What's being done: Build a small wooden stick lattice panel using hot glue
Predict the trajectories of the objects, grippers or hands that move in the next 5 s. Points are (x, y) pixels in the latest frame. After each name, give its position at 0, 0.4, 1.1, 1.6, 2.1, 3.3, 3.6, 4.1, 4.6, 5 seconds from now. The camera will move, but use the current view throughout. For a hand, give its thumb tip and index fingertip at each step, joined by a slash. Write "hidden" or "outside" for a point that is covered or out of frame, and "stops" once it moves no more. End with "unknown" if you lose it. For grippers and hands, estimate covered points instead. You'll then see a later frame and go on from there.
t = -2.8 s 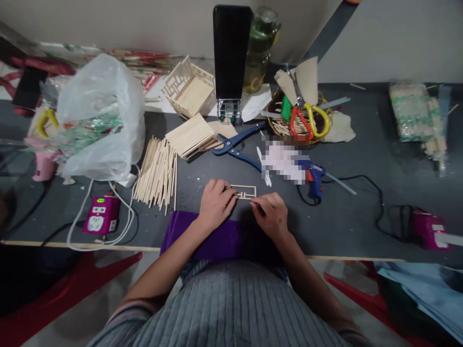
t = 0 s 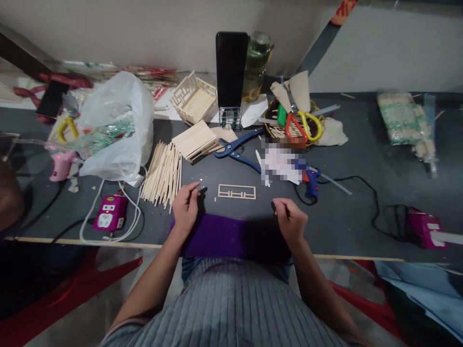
left hand: (199, 189)/(202, 185) (194, 191)/(193, 182) (202, 194)/(203, 195) (215, 201)/(212, 204) (204, 197)/(201, 197) (239, 213)/(246, 212) (238, 214)/(245, 211) (237, 214)/(244, 211) (242, 219)/(242, 222) (233, 215)/(236, 209)
right hand: (279, 200)/(275, 200) (271, 198)/(265, 197) (269, 198)/(264, 192) (271, 199)/(266, 192) (285, 199)/(278, 194) (262, 190)/(259, 194) (265, 192)/(260, 197) (261, 197)/(258, 199) (254, 220)/(247, 215) (258, 206)/(254, 209)

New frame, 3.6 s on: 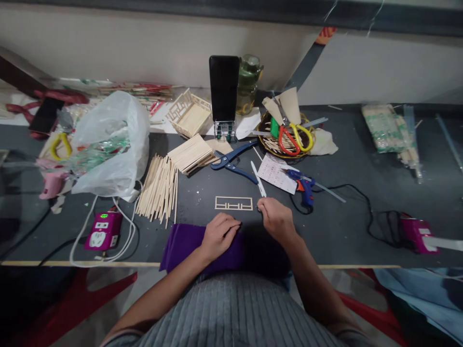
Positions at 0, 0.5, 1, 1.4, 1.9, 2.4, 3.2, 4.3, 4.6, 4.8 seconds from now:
left hand: (236, 226)/(243, 224) (235, 227)/(242, 224) (240, 232)/(240, 235) (231, 228)/(234, 222) (225, 219)/(223, 206) (226, 219)/(224, 206) (173, 206)/(174, 209) (186, 199)/(184, 206) (199, 201)/(196, 207) (200, 200)/(197, 207)
right hand: (262, 203)/(258, 209) (259, 208)/(255, 210) (252, 233)/(245, 228) (256, 218)/(252, 221) (262, 207)/(256, 204) (236, 213)/(232, 206) (248, 220)/(239, 215) (313, 197)/(310, 197) (304, 196)/(307, 194) (308, 193)/(308, 193)

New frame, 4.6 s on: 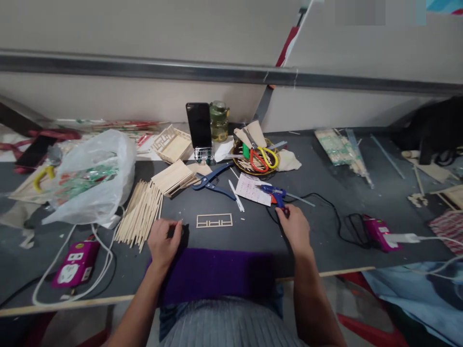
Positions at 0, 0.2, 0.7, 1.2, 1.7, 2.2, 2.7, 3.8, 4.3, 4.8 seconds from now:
blue hot glue gun: (277, 195) (280, 193) (285, 189) (286, 187) (290, 190) stops
white printed paper slip: (254, 189) (254, 189) (254, 189) (254, 189) (263, 188) (270, 192) stops
short wooden stick: (234, 173) (234, 173) (234, 173) (234, 173) (234, 173) (234, 173) hidden (203, 245) (204, 246) (222, 235)
left hand: (181, 221)/(178, 228) (182, 220)/(179, 227) (183, 219)/(180, 224) (249, 209)/(247, 210) (260, 201)/(259, 203) (243, 212)/(246, 206) (171, 237)/(174, 228) (201, 240)/(206, 249) (202, 242)/(207, 248) (224, 236)/(227, 227)
right hand: (279, 208)/(283, 207) (284, 206)/(285, 206) (289, 201)/(290, 201) (276, 210)/(274, 211) (309, 227)/(305, 230) (263, 201)/(262, 204) unknown

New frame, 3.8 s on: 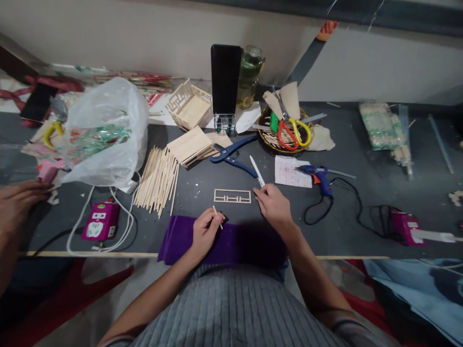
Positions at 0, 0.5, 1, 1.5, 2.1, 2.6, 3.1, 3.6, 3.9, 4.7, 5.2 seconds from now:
scissors with red and yellow handles: (288, 124) (288, 124) (288, 124) (288, 124) (287, 122) (288, 121) (327, 146) (278, 224) (274, 218) (300, 218) (282, 226)
short wooden stick: (218, 217) (219, 218) (237, 209) (244, 205) (237, 215) (232, 206) (230, 194) (228, 186) (229, 186) (236, 173) (248, 155)
left hand: (220, 214)/(223, 222) (221, 215)/(225, 222) (242, 212)/(246, 204) (245, 204)/(248, 206) (243, 207)/(245, 205) (242, 200)/(242, 202) (241, 195)/(241, 198) (241, 190)/(240, 194) (242, 190)/(241, 194) (248, 179)/(246, 182) (262, 163)/(259, 167)
right hand: (258, 196)/(253, 191) (256, 199)/(256, 205) (251, 204)/(249, 209) (251, 203)/(250, 204) (292, 128)/(297, 116) (288, 133)/(294, 121) (318, 157)/(325, 146) (274, 234)/(282, 220) (268, 226)/(277, 215) (292, 226)/(303, 218) (277, 235)/(286, 222)

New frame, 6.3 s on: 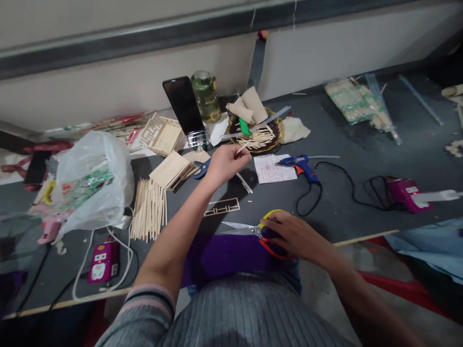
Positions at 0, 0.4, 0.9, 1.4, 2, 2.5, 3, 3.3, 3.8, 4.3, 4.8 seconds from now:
short wooden stick: (242, 147) (253, 146) (209, 155) (196, 199) (197, 216) (198, 217) (198, 219) (229, 226) (236, 224) (236, 193) (253, 205)
left hand: (248, 157)/(247, 161) (265, 153)/(265, 160) (216, 160)/(219, 155) (197, 206)/(200, 205) (199, 222)/(201, 219) (197, 219)/(200, 214) (198, 221)/(202, 217) (223, 234)/(227, 233) (231, 234)/(233, 237) (225, 218)/(228, 216) (235, 206)/(233, 210)
right hand: (271, 230)/(262, 219) (266, 155)/(263, 154) (285, 153)/(278, 150) (263, 192)/(262, 195) (252, 192)/(249, 191) (219, 190)/(217, 193) (213, 185)/(212, 189) (225, 228)/(227, 225) (235, 216)/(238, 217) (234, 183)/(232, 180) (249, 196)/(249, 194)

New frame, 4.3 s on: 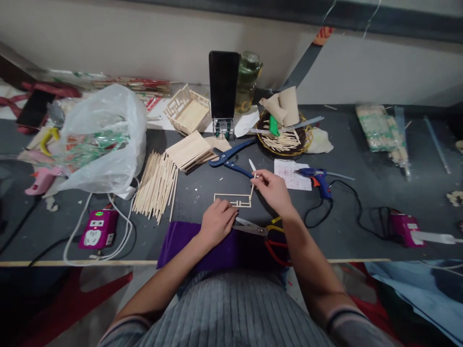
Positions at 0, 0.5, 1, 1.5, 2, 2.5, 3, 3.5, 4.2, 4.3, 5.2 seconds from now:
short wooden stick: (252, 189) (267, 205) (258, 220) (263, 219) hidden hidden hidden hidden hidden hidden hidden
left hand: (237, 211)/(238, 210) (247, 202)/(243, 205) (247, 201)/(244, 206) (243, 204)/(241, 206) (221, 207)/(220, 188) (221, 205)/(222, 191) (219, 205)/(225, 191) (221, 205)/(222, 198) (225, 205)/(223, 209) (225, 205)/(223, 209) (227, 198)/(222, 203)
right hand: (254, 179)/(251, 175) (266, 195)/(265, 193) (255, 209)/(251, 209) (261, 206)/(258, 205) (259, 200)/(257, 194) (252, 207)/(247, 194) (252, 205)/(248, 198) (250, 204)/(247, 202) (249, 207)/(247, 210) (249, 206)/(247, 209) (250, 201)/(251, 204)

